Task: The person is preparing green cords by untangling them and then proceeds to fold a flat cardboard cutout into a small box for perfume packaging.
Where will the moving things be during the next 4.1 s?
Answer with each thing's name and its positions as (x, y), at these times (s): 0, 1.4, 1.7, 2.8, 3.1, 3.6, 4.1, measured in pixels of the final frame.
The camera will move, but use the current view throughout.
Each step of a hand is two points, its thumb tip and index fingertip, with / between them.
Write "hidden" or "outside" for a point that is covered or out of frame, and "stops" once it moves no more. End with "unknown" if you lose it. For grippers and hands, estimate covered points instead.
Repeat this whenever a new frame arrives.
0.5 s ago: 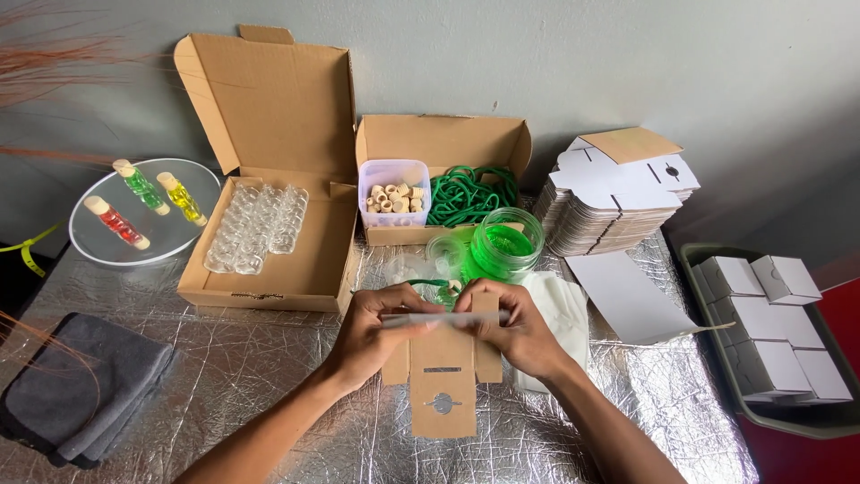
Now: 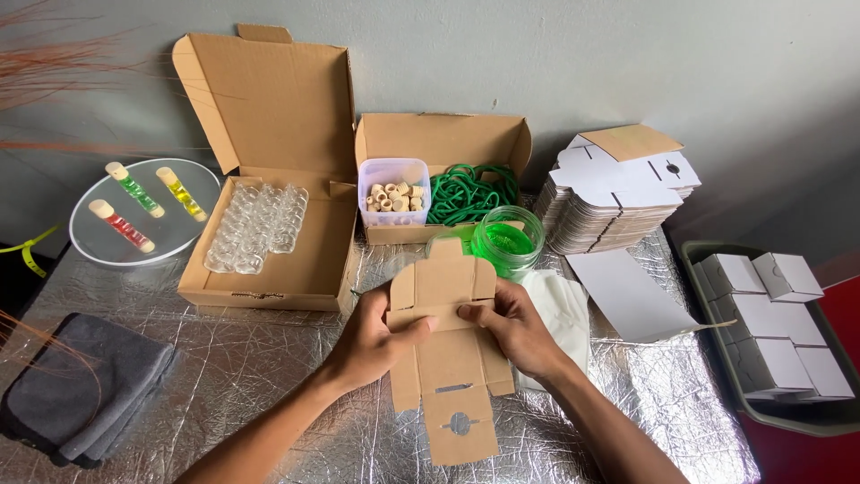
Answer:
flat brown cardboard box cutout: (445, 347) (441, 353) (460, 308) (426, 276) (429, 347) (440, 360) (447, 377)
left hand: (432, 324)/(439, 312) (435, 317)/(436, 263) (430, 318)/(421, 244) (413, 276)/(388, 256) (429, 312)/(417, 266) (429, 315)/(430, 286) (430, 312)/(437, 317)
right hand: (459, 310)/(452, 308) (456, 307)/(461, 251) (512, 265)/(534, 235) (572, 279)/(532, 244) (484, 298)/(474, 275) (451, 310)/(447, 305) (450, 301)/(445, 316)

